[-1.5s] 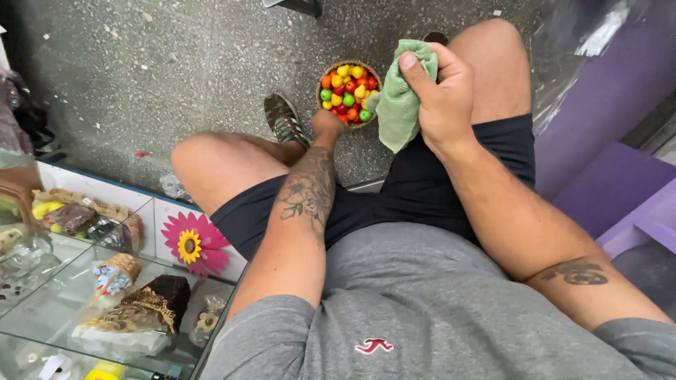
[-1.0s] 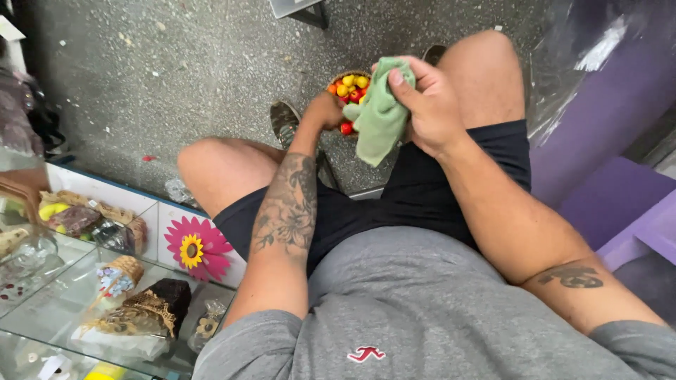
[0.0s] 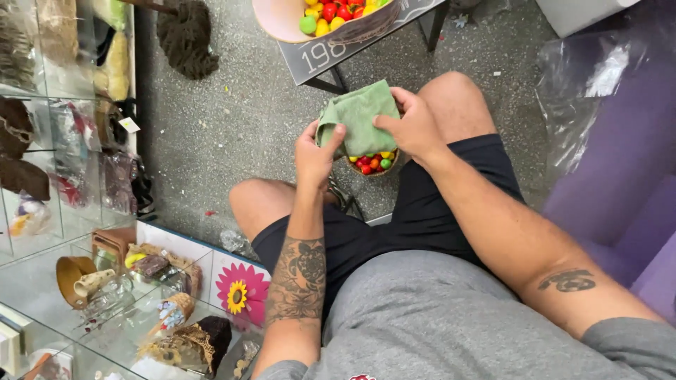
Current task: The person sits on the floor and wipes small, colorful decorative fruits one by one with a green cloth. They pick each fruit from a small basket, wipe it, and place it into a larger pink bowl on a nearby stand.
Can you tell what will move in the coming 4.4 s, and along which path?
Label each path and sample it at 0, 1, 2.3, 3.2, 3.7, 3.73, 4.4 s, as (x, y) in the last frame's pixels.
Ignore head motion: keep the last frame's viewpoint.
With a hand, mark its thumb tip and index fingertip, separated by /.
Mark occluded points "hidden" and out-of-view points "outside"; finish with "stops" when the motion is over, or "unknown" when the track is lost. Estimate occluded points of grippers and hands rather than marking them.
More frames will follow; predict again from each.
green cloth: (359, 119) (356, 119) (376, 114) (365, 330) (391, 305) (387, 309) outside
small green decorative apple: (307, 24) (307, 24) (338, 78) outside outside outside outside
left hand: (343, 125)/(328, 116) (331, 109)/(341, 109) (356, 95)/(334, 64) outside outside outside outside/(328, 365)
right hand: (371, 120)/(372, 93) (361, 106)/(361, 99) (378, 80)/(376, 81) (359, 324)/(329, 291) (371, 269)/(356, 282) (372, 273)/(352, 283) outside/(348, 344)

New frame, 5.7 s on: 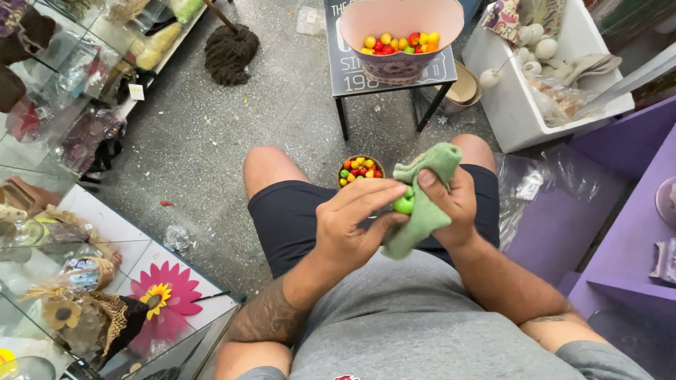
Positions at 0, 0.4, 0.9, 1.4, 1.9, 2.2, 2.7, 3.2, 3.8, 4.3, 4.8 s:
green cloth: (425, 198) (425, 200) (430, 190) (427, 186) (426, 184) (425, 192) (418, 195) (419, 203) (431, 192) (429, 213) (427, 199)
small green decorative apple: (405, 201) (407, 204) (401, 187) (401, 183) (398, 187) (396, 193) (397, 195) (403, 200) (406, 195) (403, 199) (401, 190)
left hand: (413, 213)/(407, 188) (412, 211)/(411, 191) (396, 200)/(390, 176) (392, 190)/(397, 162) (406, 205)/(395, 173) (403, 209)/(389, 175) (408, 205)/(395, 184) (409, 207)/(407, 196) (410, 208)/(403, 179) (405, 210)/(402, 181) (394, 192)/(399, 172)
right hand: (423, 169)/(413, 173) (415, 168)/(408, 171) (426, 185)/(417, 172) (434, 164)/(418, 176) (416, 172)/(406, 178) (444, 170)/(421, 160) (411, 188)/(391, 174) (412, 173)/(401, 186) (443, 176)/(424, 162) (393, 226)/(417, 178) (426, 193)/(418, 176)

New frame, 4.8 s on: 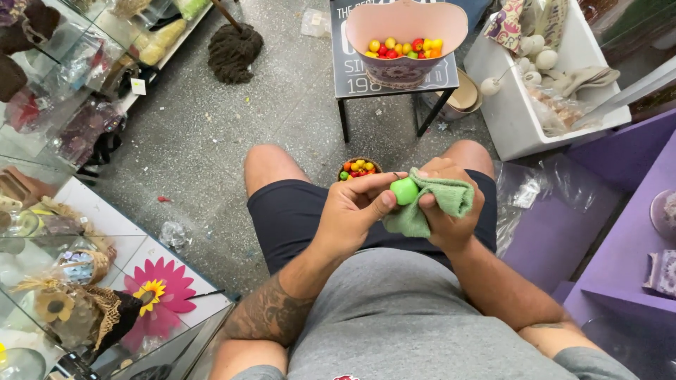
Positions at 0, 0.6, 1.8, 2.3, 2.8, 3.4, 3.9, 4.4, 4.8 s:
green cloth: (428, 201) (431, 198) (413, 150) (419, 112) (425, 105) (429, 100) (444, 92) (432, 106) (431, 97)
small green decorative apple: (404, 191) (405, 193) (394, 145) (374, 130) (349, 172) (355, 172) stops
small yellow decorative pear: (390, 43) (390, 43) (390, 43) (390, 43) (390, 43) (390, 43) (390, 43) (398, 32) (407, 21)
left hand: (395, 193)/(400, 173) (402, 202)/(390, 159) (398, 149)/(393, 126) (369, 128)/(370, 122) (350, 172)/(345, 169) (338, 146)/(334, 150) (418, 49)/(414, 49) (388, 48)/(381, 47) (407, 31)/(397, 28)
right hand: (427, 194)/(420, 178) (433, 202)/(410, 171) (417, 129)/(400, 138) (419, 85)/(403, 100) (429, 85)/(428, 102) (434, 81)/(427, 96) (450, 80)/(428, 78) (434, 91)/(418, 90) (437, 78)/(421, 78)

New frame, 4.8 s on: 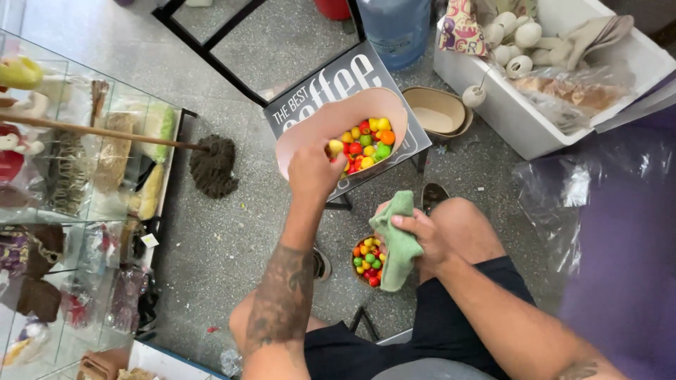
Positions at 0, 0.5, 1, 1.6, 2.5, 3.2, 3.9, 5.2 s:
green cloth: (396, 240) (360, 316) outside outside outside outside outside outside
small yellow decorative pear: (336, 147) (339, 362) outside outside outside outside outside outside
left hand: (342, 156)/(330, 154) (346, 344)/(338, 356) outside outside outside outside outside outside
right hand: (392, 219)/(377, 214) (347, 315)/(343, 302) outside outside outside outside outside outside

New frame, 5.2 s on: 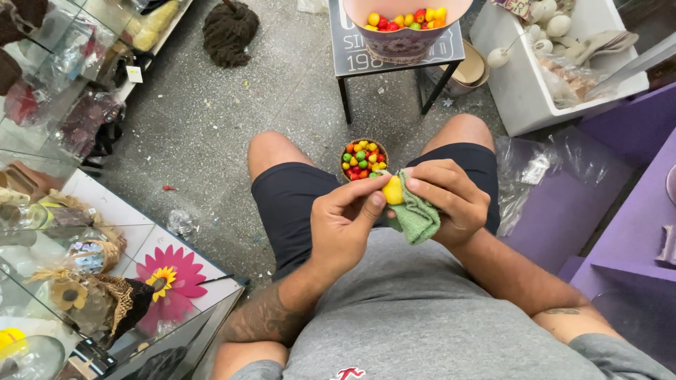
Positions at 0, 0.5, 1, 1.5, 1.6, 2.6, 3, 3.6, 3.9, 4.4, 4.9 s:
green cloth: (415, 213) (421, 220) (422, 220) (417, 216) (416, 218) (422, 199) (421, 207) (423, 203) (403, 177) (418, 94) (433, 87)
small yellow decorative pear: (393, 190) (395, 196) (396, 196) (394, 195) (393, 195) (390, 186) (393, 190) (401, 195) (389, 178) (361, 144) (363, 150)
left hand: (385, 194)/(388, 177) (396, 207)/(387, 179) (402, 205)/(398, 181) (398, 210)/(387, 181) (398, 208)/(390, 180) (387, 189)/(391, 165) (389, 188)/(392, 176) (395, 192)/(399, 185) (387, 176)/(387, 167) (362, 147)/(359, 141) (363, 152)/(360, 149)
right hand: (395, 194)/(404, 183) (400, 202)/(408, 192) (406, 204)/(410, 192) (393, 189)/(402, 184) (398, 191)/(406, 190) (393, 185)/(405, 164) (394, 214)/(405, 170) (427, 190)/(411, 166) (406, 147)/(394, 145) (429, 69)/(422, 79) (441, 67)/(432, 81)

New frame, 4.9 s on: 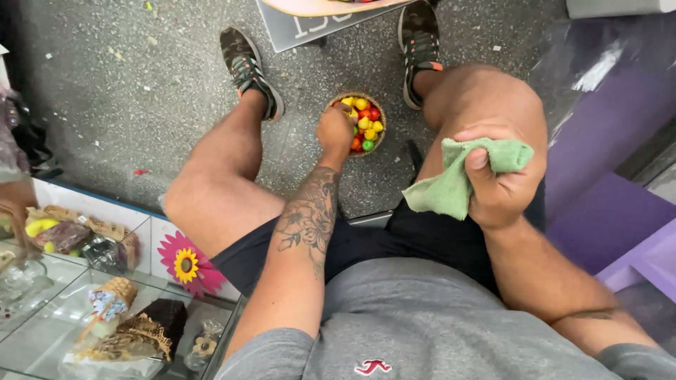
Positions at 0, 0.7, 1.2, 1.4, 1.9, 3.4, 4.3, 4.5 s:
green cloth: (456, 175) (480, 171) (451, 184) (450, 175) (399, 205) outside outside outside
small red decorative fruit: hidden hidden hidden hidden (387, 225) hidden outside outside
left hand: (353, 119)/(348, 112) (409, 106)/(404, 101) outside outside (380, 229)/(374, 228) outside outside outside
right hand: (475, 146)/(456, 135) (561, 138)/(488, 93) (489, 148)/(424, 125) (498, 136)/(433, 117) (388, 182)/(373, 150) outside outside outside

